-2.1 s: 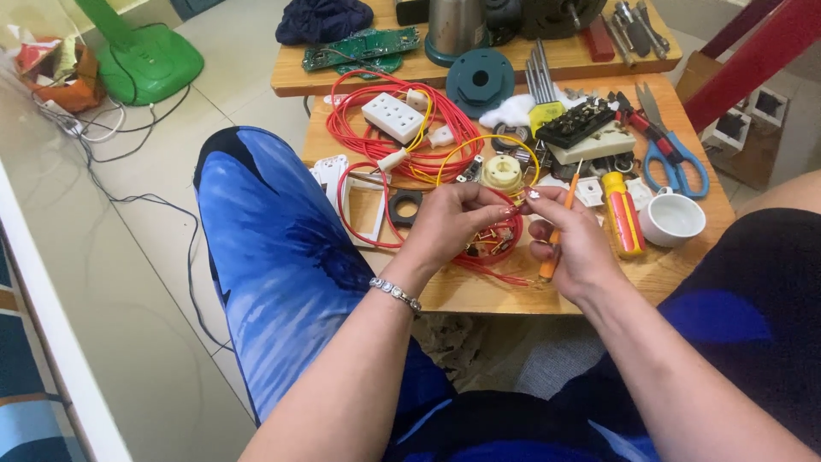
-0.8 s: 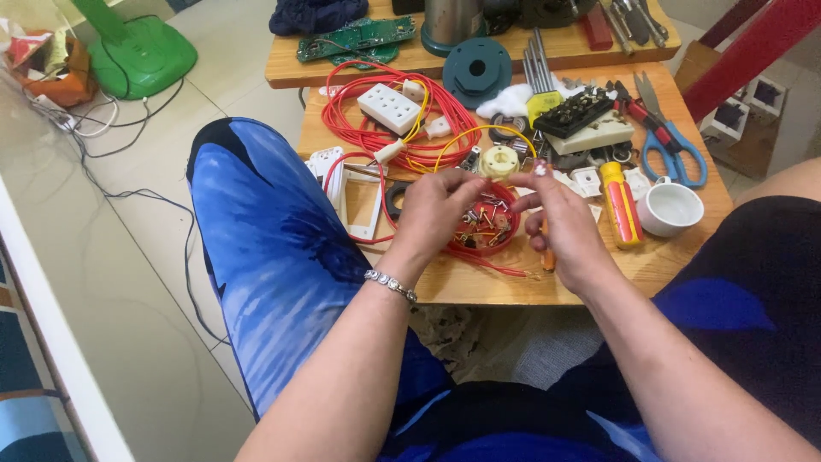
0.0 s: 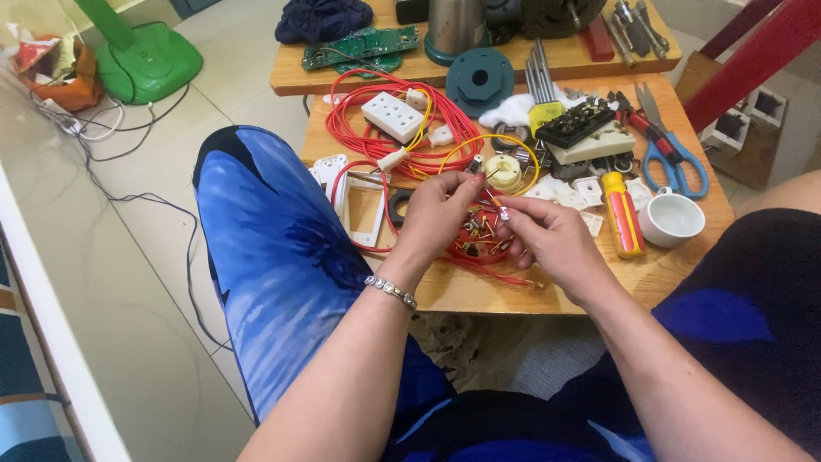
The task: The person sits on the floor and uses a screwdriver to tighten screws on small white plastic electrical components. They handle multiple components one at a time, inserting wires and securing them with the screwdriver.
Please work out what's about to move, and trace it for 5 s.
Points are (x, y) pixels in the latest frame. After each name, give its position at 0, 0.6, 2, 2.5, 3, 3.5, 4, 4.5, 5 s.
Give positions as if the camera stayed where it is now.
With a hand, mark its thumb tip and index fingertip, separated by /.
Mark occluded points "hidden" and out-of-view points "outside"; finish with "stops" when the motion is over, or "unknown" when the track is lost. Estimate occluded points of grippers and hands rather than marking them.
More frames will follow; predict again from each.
right hand: (507, 214)/(498, 198) (504, 212)/(497, 198) (510, 223)/(507, 210) (508, 228)/(498, 226) (508, 221)/(508, 212) (513, 221)/(502, 213) (508, 225)/(509, 204) stops

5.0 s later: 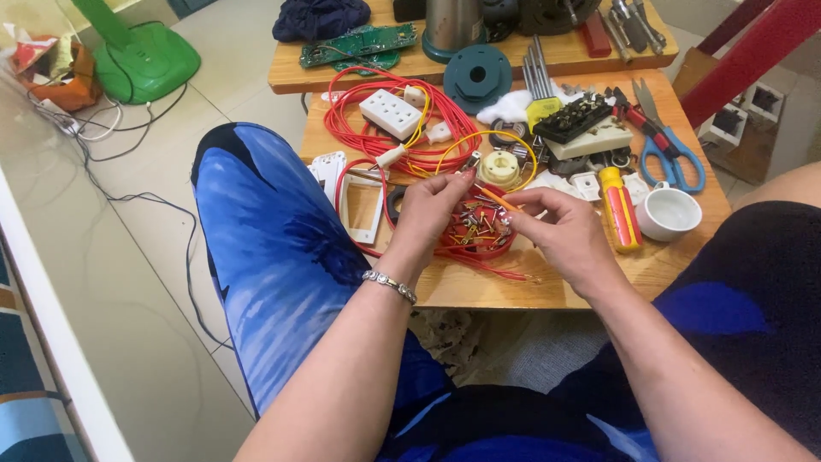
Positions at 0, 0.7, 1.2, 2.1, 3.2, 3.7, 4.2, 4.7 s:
thin orange screwdriver: (516, 210) (515, 212) (515, 213) (545, 208) (543, 211) stops
small metal screw terminal: (472, 180) (474, 178) (472, 181) (506, 204) stops
left hand: (474, 174)/(476, 187) (475, 174)/(475, 186) (478, 175)/(479, 191) (500, 213)/(500, 211) (508, 220)/(500, 217) stops
right hand: (506, 218)/(507, 196) (516, 216)/(504, 198) (503, 223)/(502, 197) (516, 195)/(514, 198) (513, 199)/(516, 216) stops

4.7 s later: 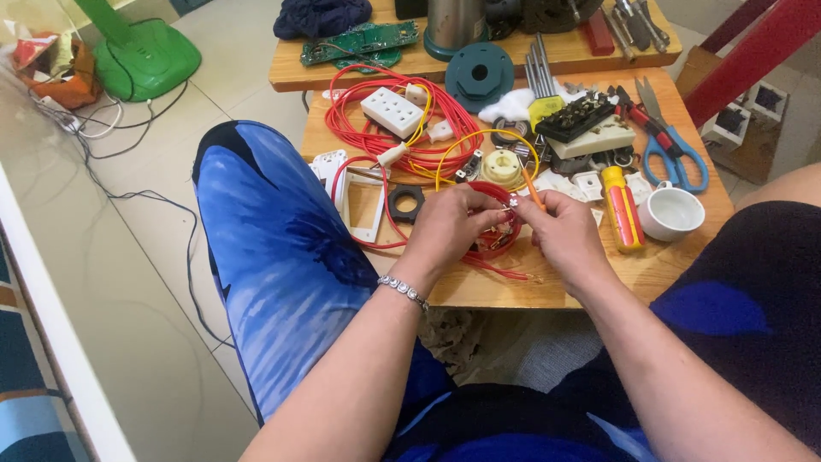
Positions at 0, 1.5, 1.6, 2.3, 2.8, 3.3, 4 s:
thin orange screwdriver: (544, 213) (514, 218) (515, 217) (513, 219) (513, 218) (514, 218) (519, 214)
small metal screw terminal: (508, 209) (474, 176) (474, 176) (471, 178) (473, 176) (477, 178) (479, 183)
left hand: (506, 217)/(502, 212) (472, 179)/(471, 180) (474, 181)/(471, 182) (470, 178)/(471, 181) (476, 174)/(476, 176) (478, 175)/(475, 176) (482, 179)/(479, 182)
right hand: (514, 198)/(517, 216) (506, 214)/(502, 197) (506, 216)/(502, 198) (505, 219)/(500, 202) (503, 220)/(504, 198) (509, 210)/(500, 198) (513, 219)/(507, 199)

